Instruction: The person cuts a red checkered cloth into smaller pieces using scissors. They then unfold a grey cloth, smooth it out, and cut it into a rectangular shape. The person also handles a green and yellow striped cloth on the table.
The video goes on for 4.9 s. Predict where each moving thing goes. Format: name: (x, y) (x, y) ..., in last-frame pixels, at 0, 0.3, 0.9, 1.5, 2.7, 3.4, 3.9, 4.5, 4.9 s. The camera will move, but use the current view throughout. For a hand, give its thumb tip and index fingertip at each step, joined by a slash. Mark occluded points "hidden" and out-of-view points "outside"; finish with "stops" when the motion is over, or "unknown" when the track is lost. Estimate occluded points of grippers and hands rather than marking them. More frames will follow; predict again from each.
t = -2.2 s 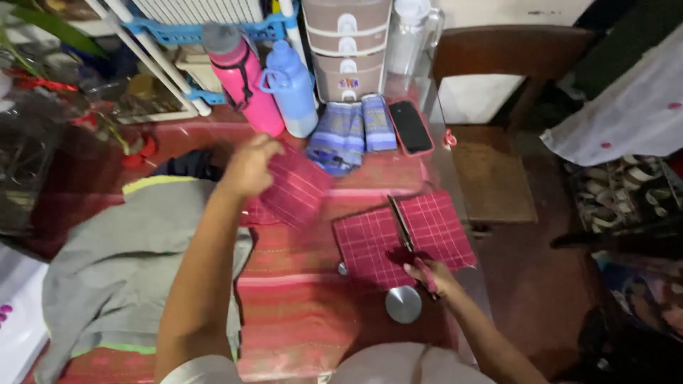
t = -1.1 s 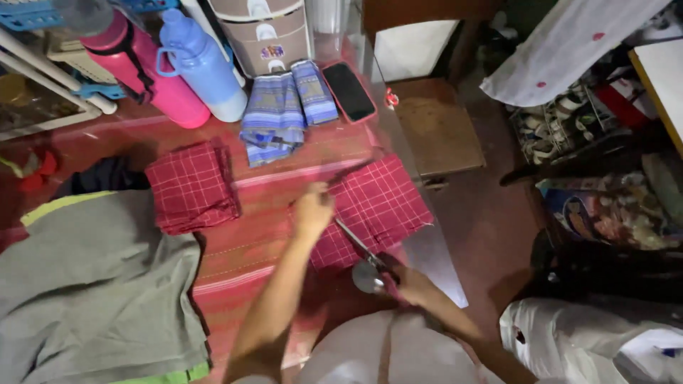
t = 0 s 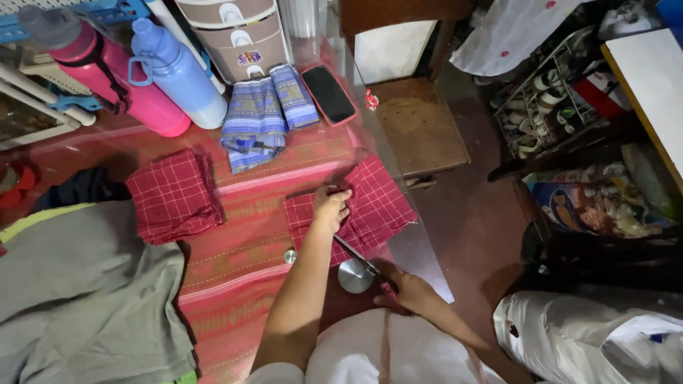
scissors with pink and black handles: (369, 266) (370, 268) (371, 263) (369, 257) (399, 276) (390, 283) (375, 273) stops
red checkered cloth piece: (378, 202) (380, 203) (256, 186) (175, 191) stops
left hand: (352, 191)/(340, 186) (363, 191)/(359, 182) (229, 169)/(223, 164) (130, 176)/(110, 165) (344, 240)/(332, 216) (349, 233)/(335, 208) stops
right hand: (375, 302)/(382, 281) (376, 303)/(381, 281) (379, 294)/(376, 257) (380, 291)/(374, 254) (407, 297)/(412, 300) (393, 313)/(394, 288) (356, 301)/(369, 297) (366, 294)/(373, 301) (368, 287)/(373, 295)

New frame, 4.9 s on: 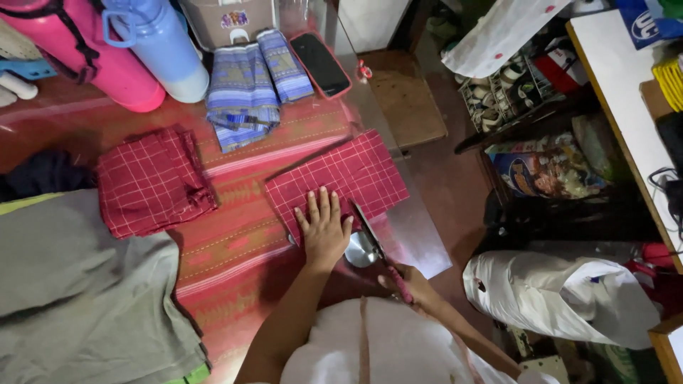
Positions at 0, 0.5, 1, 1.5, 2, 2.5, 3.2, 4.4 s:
scissors with pink and black handles: (381, 253) (366, 233) (365, 232) (357, 214) (356, 214) (343, 196) (384, 191) (413, 234)
red checkered cloth piece: hidden hidden hidden hidden hidden hidden (318, 216) (161, 181)
left hand: (351, 219)/(334, 194) (351, 220)/(336, 195) (352, 221)/(337, 194) (350, 222)/(337, 194) (351, 222)/(338, 196) (348, 222)/(336, 196) (309, 197)/(300, 187) (343, 177)/(343, 170)
right hand: (379, 271)/(379, 278) (363, 249)/(367, 252) (361, 251)/(365, 260) (349, 233)/(354, 234) (352, 226)/(354, 237) (336, 209)/(343, 224) (388, 231)/(390, 207) (418, 252)/(412, 262)

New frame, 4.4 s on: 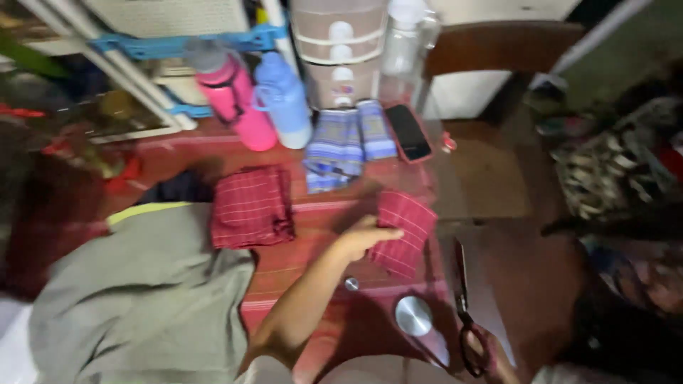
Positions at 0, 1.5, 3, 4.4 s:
scissors with pink and black handles: (464, 309) (399, 212) (393, 204) (393, 204)
red checkered cloth: (403, 231) (245, 212) stops
grey cloth: (144, 293) (103, 338) (98, 352) outside
left hand: (403, 235)/(405, 228) (219, 283)/(209, 278) outside/(221, 377) outside/(79, 338)
right hand: (470, 330)/(461, 340) (406, 238)/(426, 228) (244, 361)/(240, 357) (542, 251)/(521, 247)

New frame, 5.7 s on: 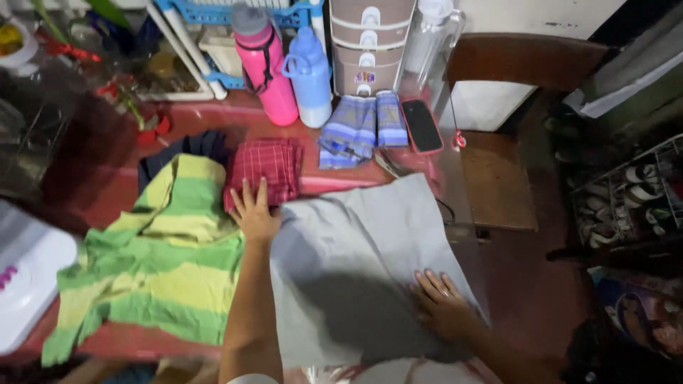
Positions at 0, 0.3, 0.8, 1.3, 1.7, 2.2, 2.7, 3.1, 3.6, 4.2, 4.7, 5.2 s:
scissors with pink and black handles: (397, 171) (397, 171) (397, 171) (397, 171) (397, 171) (431, 200) (478, 259) (486, 299) (488, 370) (482, 379) (473, 359) (460, 343)
red checkered cloth: (264, 172) (261, 159) (254, 155) stops
grey cloth: (368, 272) (358, 261) (358, 261) (336, 263) (312, 261) (312, 257) (316, 265) (314, 264) (307, 265) stops
green and yellow striped cloth: (155, 261) (155, 261) (151, 256) (147, 248) stops
left hand: (279, 213)/(263, 177) (281, 185)/(265, 166) (230, 212)/(202, 197) (270, 231)/(248, 223) (185, 209)/(172, 201) (425, 330)/(423, 290) (432, 308)/(430, 305) (434, 313)/(433, 306) (433, 310)/(431, 303) (409, 292)/(412, 287) (422, 316)/(432, 301) (426, 320)/(427, 314)
right hand: (417, 314)/(410, 286) (409, 309)/(405, 280) (339, 273)/(338, 239) (323, 246)/(327, 220) (372, 255)/(377, 231) (432, 224)/(440, 215) (481, 286)/(482, 277) (487, 331)/(485, 321) (469, 374)/outside outside (463, 357)/(457, 379) (455, 339)/(444, 362)

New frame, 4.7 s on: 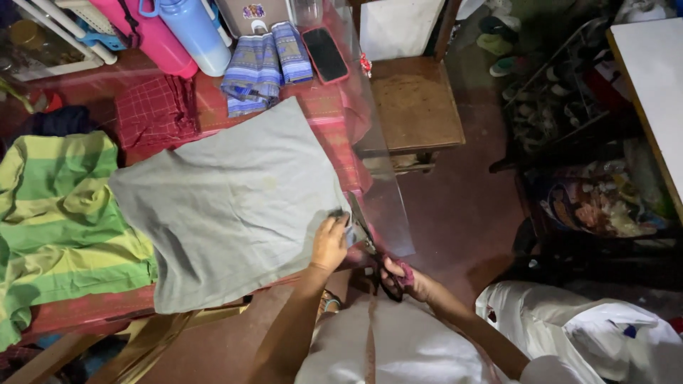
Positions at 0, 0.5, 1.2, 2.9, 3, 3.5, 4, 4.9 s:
scissors with pink and black handles: (372, 249) (366, 238) (366, 239) (362, 231) (361, 232) (349, 214) (351, 206) (334, 181)
left hand: (344, 230)/(349, 215) (349, 233)/(349, 228) (353, 235)/(352, 231) (329, 202)/(331, 185) (333, 207)/(335, 192) (339, 216)/(335, 209) (342, 217)/(342, 210) (338, 223)/(340, 217)
right hand: (383, 256)/(381, 276) (376, 244)/(371, 266) (367, 252)/(376, 268) (377, 253)/(362, 256) (373, 247)/(365, 262) (358, 222)/(356, 245) (353, 219)/(351, 224) (337, 192)/(350, 209)

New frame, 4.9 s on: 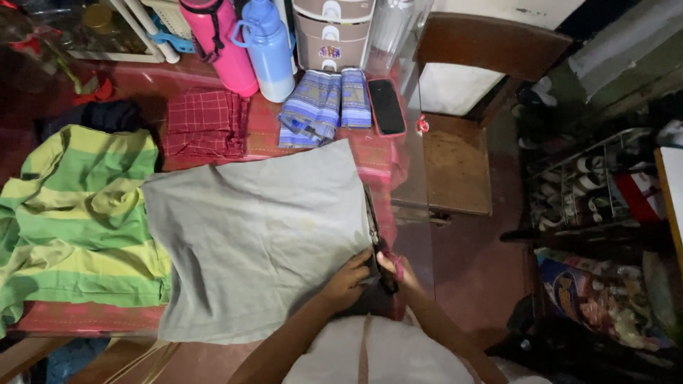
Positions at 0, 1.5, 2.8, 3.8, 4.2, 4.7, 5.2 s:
scissors with pink and black handles: (377, 239) (369, 187) (407, 184) (380, 226) (388, 238) (365, 233) (356, 207)
grey cloth: (259, 240) (271, 239) (271, 239) (302, 239) (328, 254) (322, 254) (317, 252)
left hand: (369, 281)/(372, 276) (365, 290)/(370, 285) (357, 276)/(347, 246) (298, 251)/(280, 225) (312, 203)/(310, 180) (251, 214)/(241, 217) (260, 219)/(257, 202)
right hand: (377, 251)/(386, 271) (370, 191)/(381, 207) (404, 205)/(418, 207) (384, 250)/(394, 248) (382, 266)/(395, 263) (366, 258)/(377, 255) (353, 228)/(364, 222)

